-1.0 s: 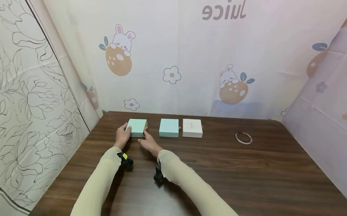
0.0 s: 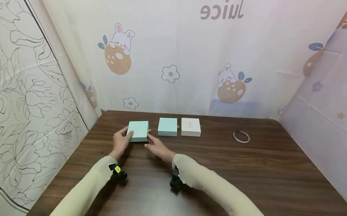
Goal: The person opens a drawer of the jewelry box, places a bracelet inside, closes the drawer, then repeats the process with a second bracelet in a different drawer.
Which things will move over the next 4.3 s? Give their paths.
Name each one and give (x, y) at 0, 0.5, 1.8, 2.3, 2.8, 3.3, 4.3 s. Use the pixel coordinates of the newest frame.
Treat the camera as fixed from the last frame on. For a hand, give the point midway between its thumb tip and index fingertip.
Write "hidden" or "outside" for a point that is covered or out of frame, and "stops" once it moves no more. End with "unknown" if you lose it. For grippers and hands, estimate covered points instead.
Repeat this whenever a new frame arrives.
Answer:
mint green jewelry box: (138, 131) (148, 135) (187, 144) (189, 148) stops
left hand: (135, 129) (145, 133) (185, 145) (188, 150) (188, 152) (187, 150) (189, 149)
right hand: (150, 138) (162, 144) (203, 153) (206, 156) (206, 158) (209, 157) (206, 151)

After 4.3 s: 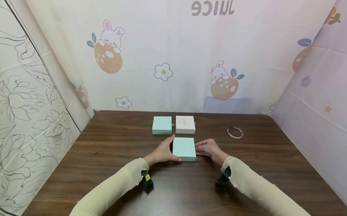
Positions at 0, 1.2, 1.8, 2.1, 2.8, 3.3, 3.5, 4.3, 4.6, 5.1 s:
right hand: (201, 149) (202, 149) (205, 149) (208, 150) (211, 150) (212, 150) (214, 150) (218, 151) stops

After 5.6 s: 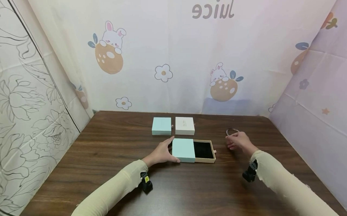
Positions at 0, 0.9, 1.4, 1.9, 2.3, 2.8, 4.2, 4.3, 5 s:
pale bangle bracelet: (233, 133) (233, 133) (233, 134) (233, 134) (233, 134) (234, 136) (225, 143) (224, 144) (212, 146)
right hand: (233, 140) (253, 127) (248, 129) (244, 131) (244, 132) (245, 133) (236, 140) (234, 141) (222, 143)

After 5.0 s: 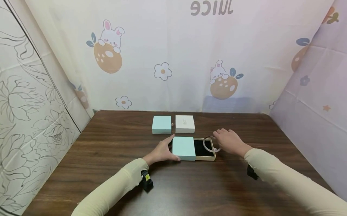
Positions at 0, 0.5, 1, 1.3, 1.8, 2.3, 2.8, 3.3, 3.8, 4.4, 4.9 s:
pale bangle bracelet: (212, 144) (204, 146) (202, 147) (202, 147) (202, 147) (198, 147) stops
right hand: (222, 141) (214, 142) (211, 142) (211, 143) (212, 142) (220, 141) (220, 149) (219, 150) (216, 149) (212, 149) (210, 149)

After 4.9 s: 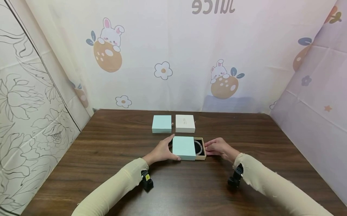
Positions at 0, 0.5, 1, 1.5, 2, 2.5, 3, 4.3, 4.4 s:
mint green jewelry box: (184, 148) (184, 148) (184, 148) (184, 147) (183, 147) (184, 147) (185, 146) (209, 124) (211, 123)
left hand: (183, 146) (183, 146) (183, 146) (183, 146) (183, 146) (182, 146) (185, 145) (209, 124) (211, 123)
right hand: (210, 149) (209, 149) (206, 149) (203, 148) (200, 148) (200, 147) (201, 148) (226, 124) (227, 124)

